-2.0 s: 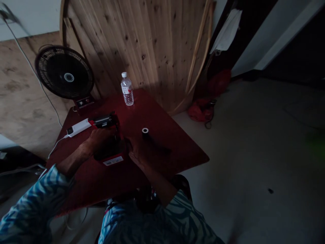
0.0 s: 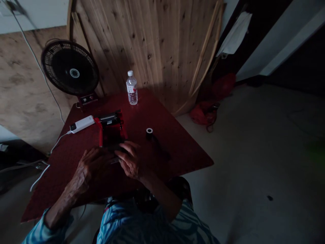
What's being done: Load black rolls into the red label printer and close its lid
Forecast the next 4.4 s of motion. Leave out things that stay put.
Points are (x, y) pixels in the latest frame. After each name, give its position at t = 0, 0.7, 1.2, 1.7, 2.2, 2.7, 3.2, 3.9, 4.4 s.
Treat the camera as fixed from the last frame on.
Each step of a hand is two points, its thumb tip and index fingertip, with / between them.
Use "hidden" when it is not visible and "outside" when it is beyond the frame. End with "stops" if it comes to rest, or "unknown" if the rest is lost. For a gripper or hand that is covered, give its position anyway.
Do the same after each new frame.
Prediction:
left hand: (106, 162)/(113, 158) (98, 129)/(100, 123) (105, 150)/(110, 140) (107, 151)/(111, 142) (96, 155)/(95, 144) (103, 147)/(106, 133) (103, 146)/(105, 133) (113, 136)/(116, 136) (116, 137)/(118, 135)
right hand: (120, 161)/(114, 154) (121, 160)/(115, 154) (131, 154)/(126, 143) (135, 147)/(132, 137) (133, 147)/(128, 141) (133, 148)/(127, 141) (134, 148)/(128, 141) (132, 148)/(127, 140) (131, 148)/(127, 140)

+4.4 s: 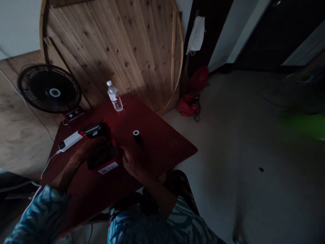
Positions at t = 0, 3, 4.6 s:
left hand: (105, 147)/(108, 144) (109, 144)/(107, 144) (79, 139)/(76, 131)

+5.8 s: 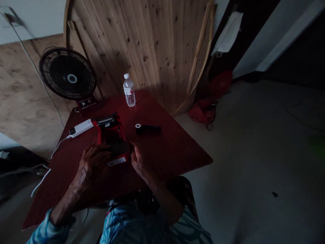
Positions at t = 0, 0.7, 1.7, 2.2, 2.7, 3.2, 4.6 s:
left hand: (108, 156)/(112, 154) (97, 151)/(97, 143) (101, 150)/(102, 137) (95, 142)/(93, 134) (88, 139)/(98, 139) (97, 152)/(103, 149) (94, 152)/(101, 147)
right hand: (134, 150)/(129, 140) (121, 162)/(114, 154) (122, 163)/(115, 155) (122, 163)/(115, 155) (123, 162)/(116, 155) (130, 156)/(124, 147) (128, 152)/(122, 139)

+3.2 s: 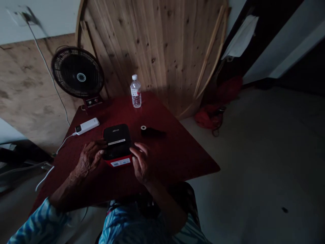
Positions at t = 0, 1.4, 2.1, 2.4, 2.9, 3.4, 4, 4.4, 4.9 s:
black label roll with white core: hidden hidden hidden (115, 143) (115, 143) (115, 141) (115, 140) (86, 138) (91, 145)
left hand: (102, 151)/(107, 148) (99, 150)/(105, 146) (106, 151)/(107, 136) (105, 150)/(107, 137) (104, 148)/(105, 137) (118, 144)/(123, 144) (117, 143)/(123, 137) (90, 139)/(89, 132) (91, 145)/(89, 137)
right hand: (134, 158)/(129, 148) (132, 153)/(128, 139) (137, 153)/(134, 140) (137, 153)/(133, 140) (139, 151)/(134, 140) (140, 149)/(136, 139) (140, 149)/(136, 140) (141, 148)/(137, 138) (145, 135)/(144, 126)

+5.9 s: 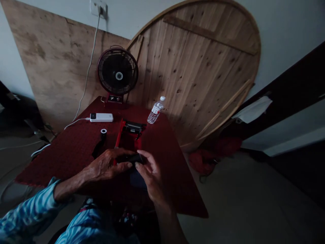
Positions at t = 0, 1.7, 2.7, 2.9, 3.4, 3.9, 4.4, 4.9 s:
black label roll with white core: (132, 159) (128, 142) (130, 143) (130, 143) hidden hidden hidden hidden
left hand: (132, 164)/(137, 155) (126, 143)/(129, 147) (129, 156)/(132, 152) (127, 127)/(130, 122) (128, 160)/(131, 151) (124, 157)/(127, 160) (125, 163)/(129, 164) (123, 162)/(125, 150)
right hand: (137, 163)/(137, 151) (150, 166)/(147, 160) (150, 166)/(147, 161) (150, 166)/(147, 162) (150, 165)/(147, 161) (151, 163)/(148, 157) (149, 128)/(145, 125) (146, 156)/(140, 151)

